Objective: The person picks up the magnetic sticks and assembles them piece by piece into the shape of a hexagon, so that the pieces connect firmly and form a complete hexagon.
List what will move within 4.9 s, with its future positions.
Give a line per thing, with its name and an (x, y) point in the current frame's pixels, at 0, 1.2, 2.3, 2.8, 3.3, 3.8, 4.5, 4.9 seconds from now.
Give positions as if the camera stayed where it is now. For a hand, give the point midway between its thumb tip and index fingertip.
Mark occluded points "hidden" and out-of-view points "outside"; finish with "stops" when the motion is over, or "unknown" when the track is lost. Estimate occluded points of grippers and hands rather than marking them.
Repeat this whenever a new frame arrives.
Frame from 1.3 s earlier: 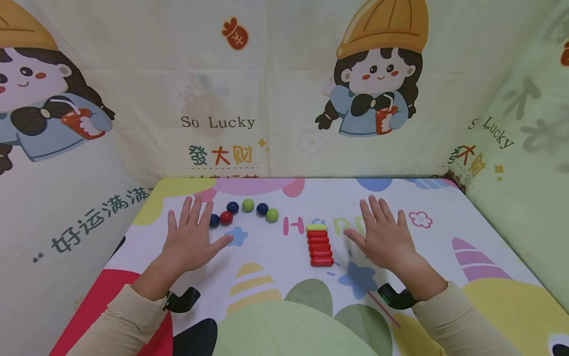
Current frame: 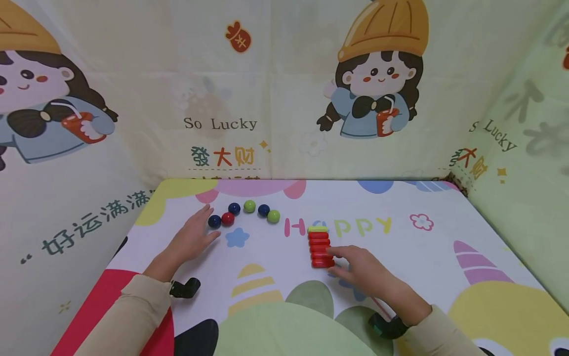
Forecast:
dark blue magnetic ball: (214, 222) (221, 240) (246, 249) (245, 248) (242, 250) (242, 251) (237, 254) (235, 257)
red magnetic stick: (323, 264) (323, 268) (290, 252) (275, 246) (263, 247) (258, 248) (252, 250) (251, 254)
left hand: (213, 223) (221, 243) (249, 253) (249, 251) (245, 253) (244, 254) (240, 258) (240, 261)
right hand: (329, 265) (322, 272) (286, 257) (270, 250) (260, 249) (253, 251) stops

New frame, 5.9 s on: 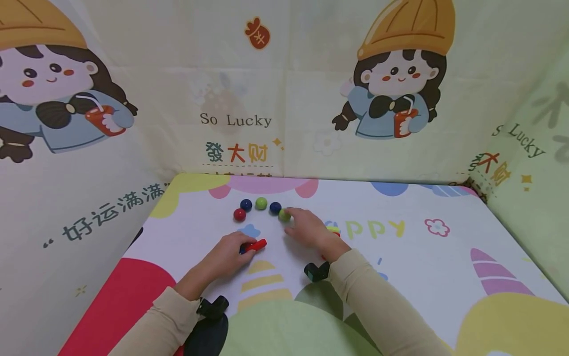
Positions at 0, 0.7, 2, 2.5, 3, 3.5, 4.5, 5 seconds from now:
light green magnetic ball: (284, 215) (286, 229) (276, 243) (275, 244) (274, 246) (273, 248) (270, 244) (270, 244)
right hand: (284, 222) (284, 230) (274, 245) (272, 247) (271, 249) (269, 250) (323, 250) (335, 260)

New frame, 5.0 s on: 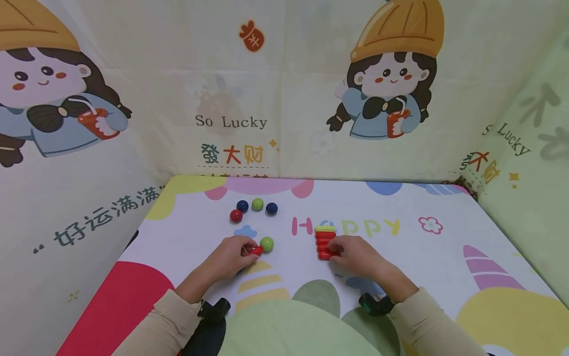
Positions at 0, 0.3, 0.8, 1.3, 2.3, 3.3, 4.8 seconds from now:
red magnetic stick: (254, 252) (254, 252) (255, 253) (255, 253) (253, 255) (250, 259) (239, 271)
light green magnetic ball: (267, 244) (266, 244) (267, 245) (266, 245) (265, 246) (260, 248) (247, 249)
red magnetic stick: (326, 256) (328, 258) (327, 259) (314, 251) (285, 242) (276, 241) (264, 243)
right hand: (331, 259) (332, 261) (331, 263) (315, 255) (285, 244) (279, 241) (268, 242)

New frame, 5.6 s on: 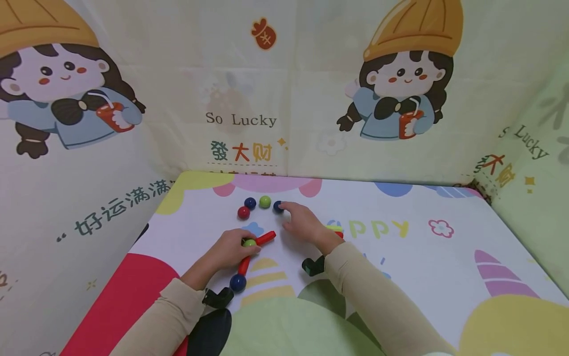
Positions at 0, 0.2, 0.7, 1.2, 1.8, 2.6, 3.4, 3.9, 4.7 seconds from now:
dark blue magnetic ball: (278, 207) (279, 207) (289, 223) (295, 228) (296, 225) (284, 232) (283, 236) stops
right hand: (279, 217) (278, 215) (284, 225) (293, 230) (294, 226) (281, 234) (280, 239) stops

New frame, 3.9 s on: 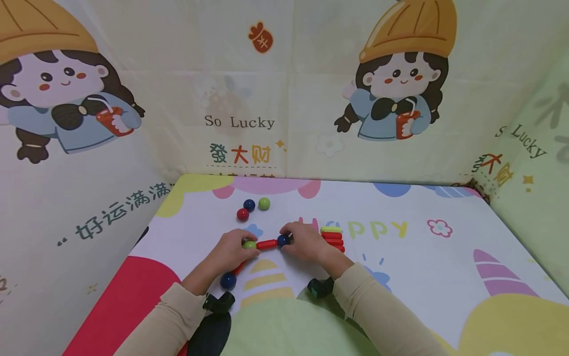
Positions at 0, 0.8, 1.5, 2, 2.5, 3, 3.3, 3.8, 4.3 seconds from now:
dark blue magnetic ball: (229, 281) (236, 283) (237, 283) (237, 283) (237, 283) (236, 283) (235, 283) (244, 296) (247, 300)
red magnetic stick: (239, 267) (243, 268) (242, 267) (242, 268) (242, 268) (243, 268) (241, 267) (241, 276) (242, 280)
light green magnetic ball: (250, 245) (249, 246) hidden hidden hidden hidden hidden (241, 260) (239, 262)
red magnetic stick: (267, 244) (265, 243) (267, 243) (268, 244) (268, 244) (268, 243) (265, 243) (256, 246) (253, 249)
dark blue magnetic ball: (283, 240) (282, 240) (282, 241) (282, 241) (281, 242) (281, 241) (279, 240) (267, 238) (264, 238)
light green magnetic stick: (331, 229) (331, 229) (331, 229) (331, 229) (327, 228) (324, 224) (314, 225) (298, 233) (284, 236)
right hand: (280, 244) (278, 242) (315, 228) (328, 229) (330, 228) (326, 225) (315, 227) (298, 234) (285, 237)

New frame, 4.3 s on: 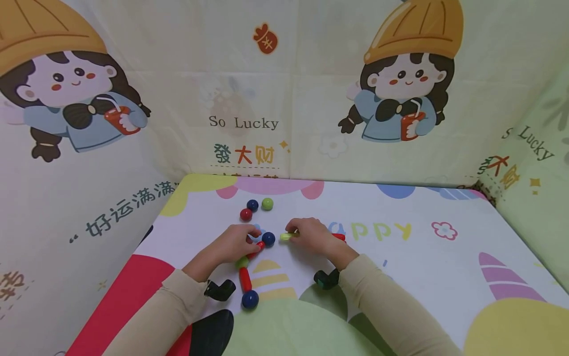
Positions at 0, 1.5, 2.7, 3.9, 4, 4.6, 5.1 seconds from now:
light green magnetic ball: (242, 262) (241, 263) (231, 271) stops
red magnetic stick: (256, 249) (255, 253) (242, 257) stops
dark blue magnetic ball: (268, 238) (269, 240) (253, 242) stops
light green magnetic stick: (287, 236) (283, 239) (268, 235) (268, 236) (268, 236) (269, 238) (269, 240)
light green magnetic ball: (268, 204) (268, 204) (268, 204) (277, 206) (281, 208) (287, 218) (290, 234)
left hand: (260, 247) (271, 240) (256, 244) stops
right hand: (288, 237) (282, 240) (291, 233) (272, 206) (276, 209) (285, 220) (288, 235)

